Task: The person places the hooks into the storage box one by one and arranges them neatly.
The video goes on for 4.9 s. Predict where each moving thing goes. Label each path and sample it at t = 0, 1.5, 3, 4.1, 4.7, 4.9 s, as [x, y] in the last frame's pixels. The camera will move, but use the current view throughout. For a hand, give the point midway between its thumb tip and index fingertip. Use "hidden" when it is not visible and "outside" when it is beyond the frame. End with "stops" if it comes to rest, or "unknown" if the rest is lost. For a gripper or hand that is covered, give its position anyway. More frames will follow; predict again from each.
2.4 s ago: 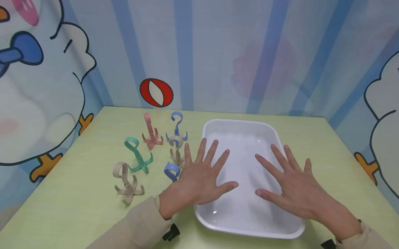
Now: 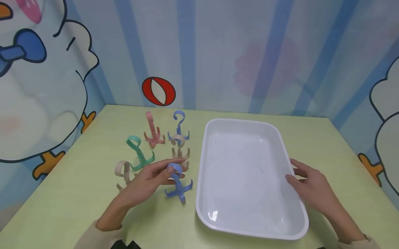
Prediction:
blue plastic four-prong hook: [178, 184] [181, 173] [199, 156] [226, 142] [231, 144] [233, 144]
left hand: [181, 160] [178, 148] [196, 128] [223, 115] [227, 117] [230, 117]

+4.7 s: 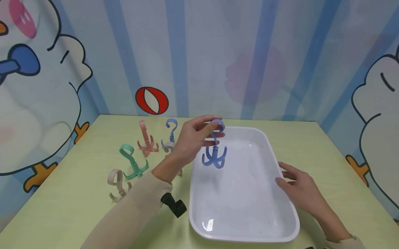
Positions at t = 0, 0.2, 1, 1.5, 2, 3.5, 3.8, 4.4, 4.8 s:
blue plastic four-prong hook: [215, 147] [218, 147] [224, 146] [228, 145] [235, 143] [241, 140] [242, 141] [244, 141] [245, 142]
left hand: [218, 123] [220, 122] [229, 122] [233, 121] [239, 118] [244, 117] [245, 117] [246, 118] [248, 119]

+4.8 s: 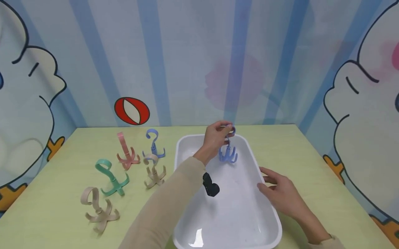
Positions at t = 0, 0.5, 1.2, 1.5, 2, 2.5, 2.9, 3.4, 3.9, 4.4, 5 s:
left hand: [229, 125] [231, 124] [232, 126] [231, 128] [232, 127] [231, 126] [230, 126] [230, 128] [223, 123] [214, 118] [212, 121]

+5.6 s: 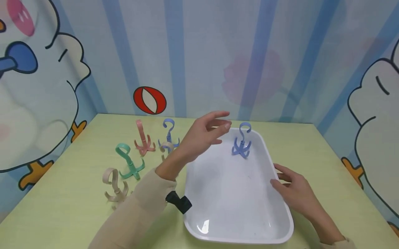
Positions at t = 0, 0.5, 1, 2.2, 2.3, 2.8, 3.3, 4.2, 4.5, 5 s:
left hand: [227, 121] [218, 129] [209, 135] [187, 145] [184, 145] [171, 144] [156, 143] [134, 148] [131, 150] [130, 160]

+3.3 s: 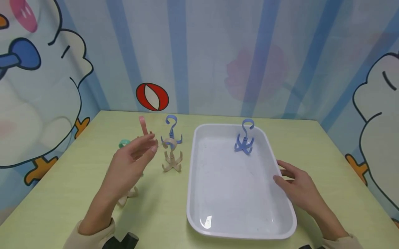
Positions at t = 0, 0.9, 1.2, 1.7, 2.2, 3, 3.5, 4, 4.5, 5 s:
beige plastic four-prong hook: [125, 194] [125, 194] [125, 194] [124, 186] [123, 186] [126, 188] [134, 189] [142, 187] [146, 183] [147, 182]
left hand: [159, 139] [137, 145] [135, 147] [133, 156] [132, 159] [137, 162] [145, 163] [153, 162] [156, 158] [158, 156]

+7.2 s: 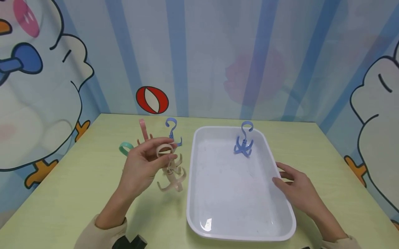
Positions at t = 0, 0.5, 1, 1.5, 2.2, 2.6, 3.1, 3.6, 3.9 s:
beige plastic four-prong hook: [170, 170] [173, 168] [178, 165] [180, 163] [190, 159] [195, 156] [202, 150] [203, 146] [207, 143]
left hand: [175, 147] [179, 145] [183, 142] [186, 141] [197, 138] [202, 136] [208, 130] [209, 126] [213, 124]

